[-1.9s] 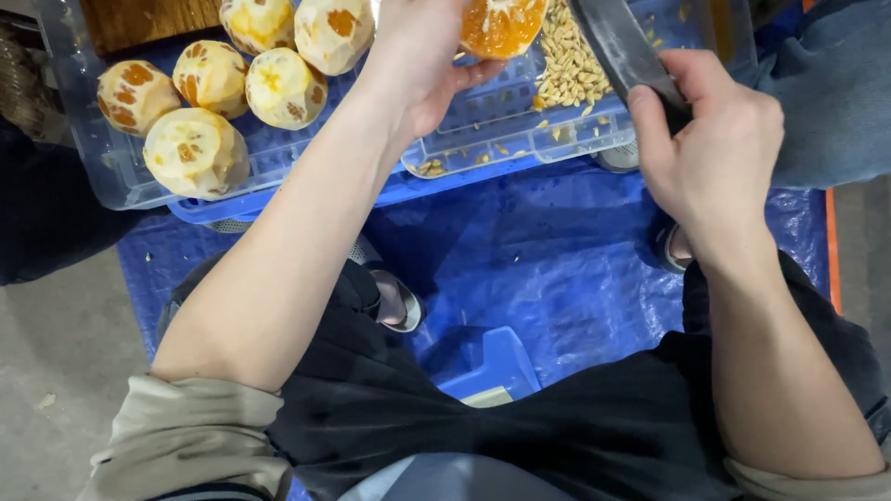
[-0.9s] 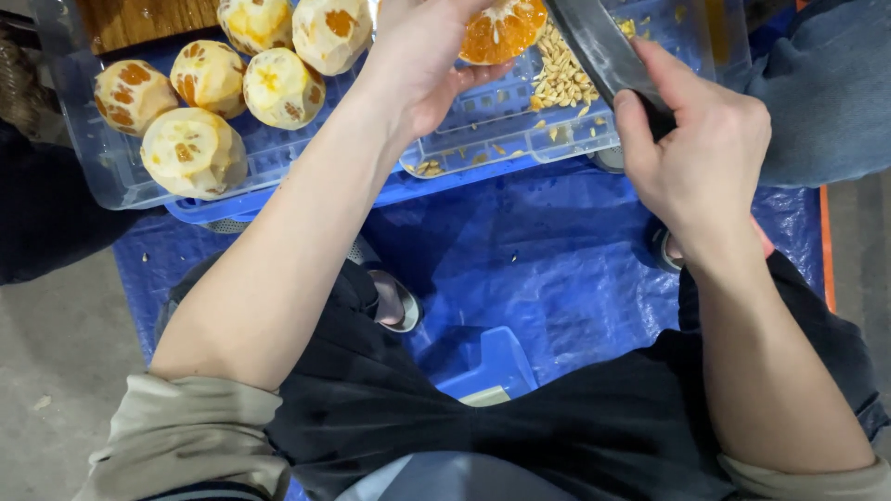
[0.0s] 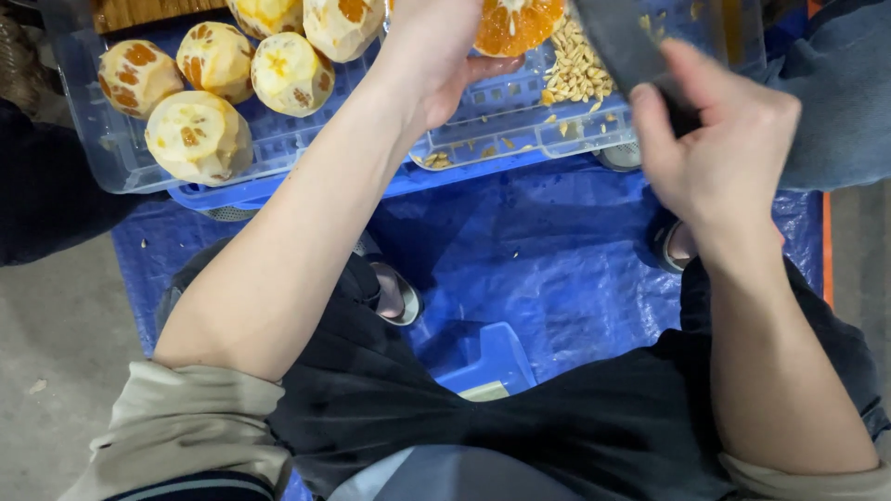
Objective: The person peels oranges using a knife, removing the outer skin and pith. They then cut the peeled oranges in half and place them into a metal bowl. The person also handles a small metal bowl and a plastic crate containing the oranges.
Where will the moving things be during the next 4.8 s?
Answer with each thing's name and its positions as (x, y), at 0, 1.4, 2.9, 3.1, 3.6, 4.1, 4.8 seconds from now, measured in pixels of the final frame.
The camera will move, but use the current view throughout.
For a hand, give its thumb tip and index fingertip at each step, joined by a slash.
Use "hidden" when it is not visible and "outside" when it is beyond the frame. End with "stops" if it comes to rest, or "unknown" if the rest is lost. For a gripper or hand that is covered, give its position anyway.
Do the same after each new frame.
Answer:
knife with dark blade and red handle: (646, 72) (625, 84) (640, 81) (634, 82) (644, 76) (624, 92) (626, 89)
left hand: outside outside outside outside outside outside (471, 5)/(485, 5)
right hand: (648, 88)/(655, 43) (632, 101)/(635, 56) (645, 89)/(644, 49) (637, 92)/(634, 52) (647, 83)/(648, 42) (635, 101)/(634, 60) (642, 94)/(643, 56)

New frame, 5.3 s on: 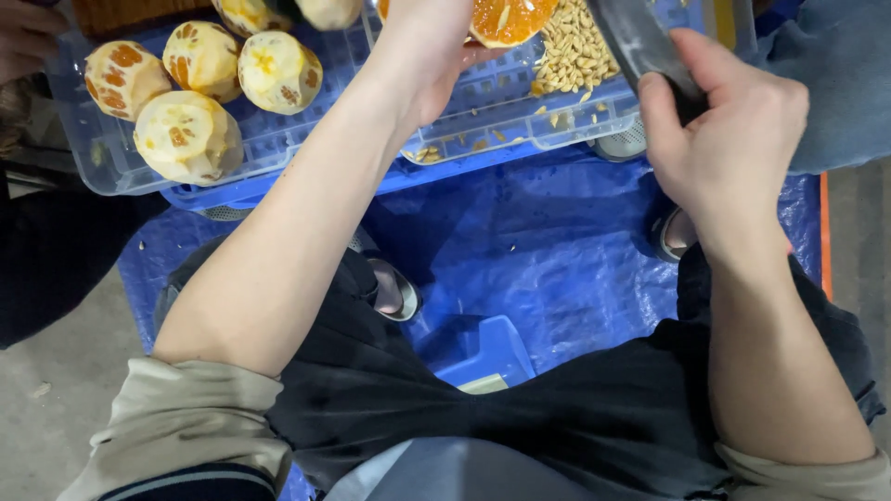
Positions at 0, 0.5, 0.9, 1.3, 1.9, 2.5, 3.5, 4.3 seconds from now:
knife with dark blade and red handle: (657, 67) (649, 69) (631, 78) (628, 82) (615, 93) (628, 76) (654, 70) (627, 85)
peeled orange half: (510, 13) (503, 15) (503, 18) (501, 21) (493, 21) (510, 14) (510, 10) (501, 12)
right hand: (656, 73)/(660, 29) (648, 81)/(656, 39) (637, 86)/(642, 44) (640, 91)/(635, 59) (630, 98)/(628, 65) (643, 86)/(639, 50) (652, 80)/(661, 37) (636, 96)/(639, 56)

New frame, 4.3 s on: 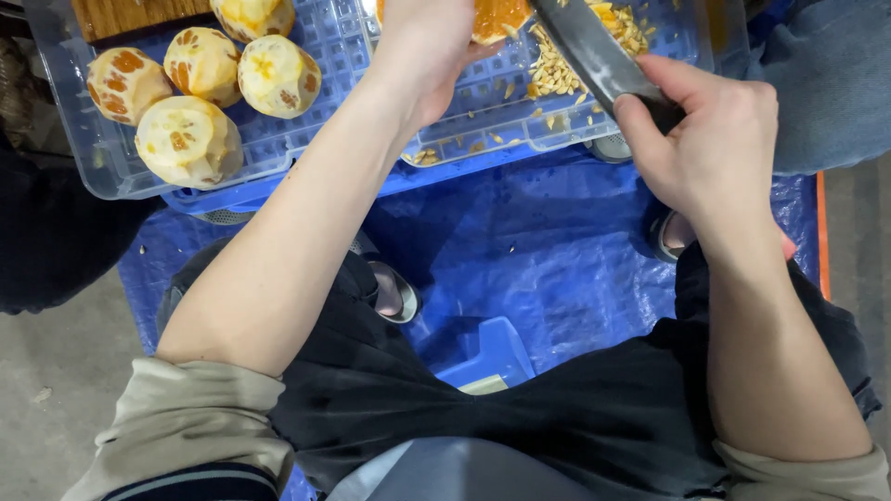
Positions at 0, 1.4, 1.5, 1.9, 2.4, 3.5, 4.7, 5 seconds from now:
knife with dark blade and red handle: (624, 84) (627, 78) (614, 84) (649, 70) (642, 76) (656, 65) stops
peeled orange half: (498, 14) (514, 9) (508, 16) (511, 9) (512, 4) (525, 21) (517, 14) (516, 7)
right hand: (634, 95)/(635, 56) (630, 88)/(632, 44) (619, 97)/(620, 54) (650, 83)/(657, 40) (641, 89)/(651, 46) (650, 75)/(656, 47) (653, 72)/(670, 42) (652, 74)/(668, 46)

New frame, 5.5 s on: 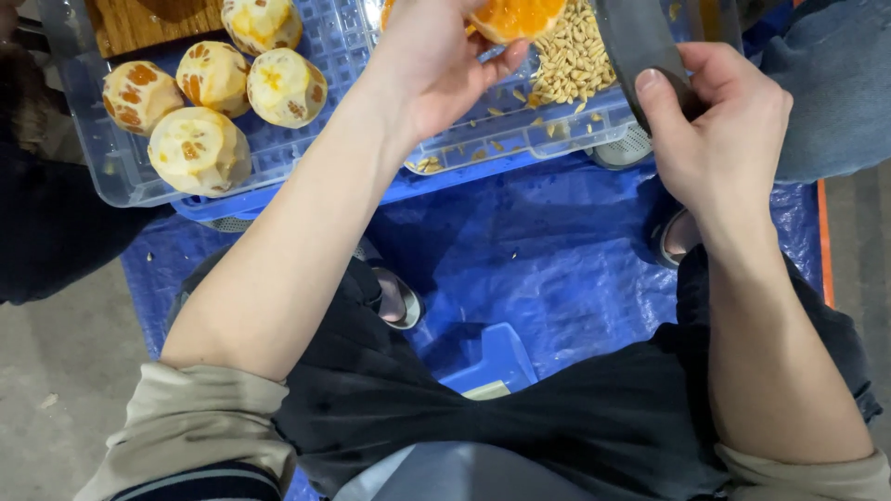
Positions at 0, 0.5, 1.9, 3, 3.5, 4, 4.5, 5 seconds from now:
knife with dark blade and red handle: (657, 67) (648, 73) (628, 89) (630, 114) (654, 87) (657, 74) (642, 79) (651, 76)
peeled orange half: (517, 10) (523, 20) (517, 30) (517, 19) (515, 20) (537, 26) (527, 35) (534, 29)
left hand: outside outside (528, 3)/outside outside outside outside stops
right hand: (652, 75)/(665, 51) (639, 78)/(659, 52) (627, 97)/(634, 71) (629, 114)/(634, 99) (650, 88)/(665, 69) (651, 88)/(662, 65) (638, 94)/(647, 70) (644, 88)/(654, 68)

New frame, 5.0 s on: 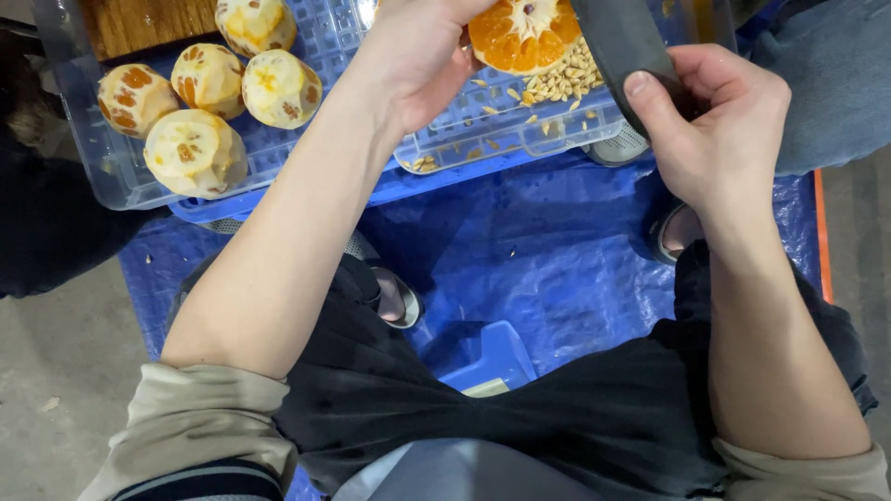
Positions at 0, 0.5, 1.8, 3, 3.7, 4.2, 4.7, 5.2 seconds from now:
knife with dark blade and red handle: (643, 70) (626, 81) (622, 98) (640, 84) (623, 95) (636, 78) (637, 78) (645, 74)
peeled orange half: (525, 25) (503, 27) (522, 18) (513, 5) (510, 8) (531, 11) (531, 10) outside
right hand: (637, 82)/(646, 62) (626, 88)/(640, 48) (624, 107)/(623, 75) (638, 94)/(655, 58) (619, 106)/(631, 71) (633, 91)/(646, 54) (635, 88)/(643, 55) (641, 87)/(647, 54)

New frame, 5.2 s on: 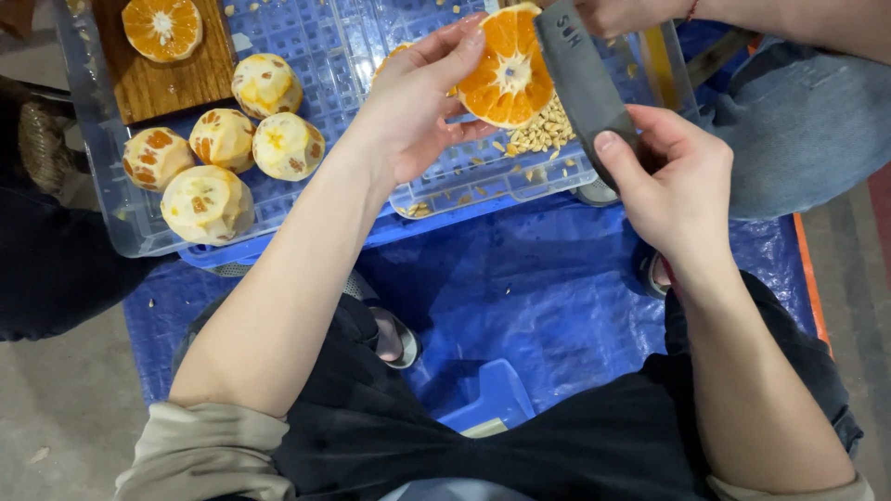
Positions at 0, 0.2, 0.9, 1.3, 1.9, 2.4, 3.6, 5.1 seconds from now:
knife with dark blade and red handle: (610, 131) (610, 128) (605, 175) (609, 167) (600, 148) (612, 128) stops
peeled orange half: (507, 67) (508, 63) (498, 52) (549, 94) (539, 66) (483, 47) (482, 58) (507, 62)
left hand: (476, 44)/(490, 28) (471, 44)/(486, 28) (471, 42)/(476, 9) (537, 141)/(563, 115) (528, 92)/(520, 83) (469, 51)/(482, 31) (454, 26)/(489, 29) (487, 51)/(502, 42)
right hand: (607, 142)/(611, 114) (609, 142)/(616, 114) (611, 185)/(603, 169) (603, 164)/(595, 156) (597, 156)/(596, 136) (610, 144)/(610, 122) (605, 149)/(614, 114) (610, 146)/(617, 114)

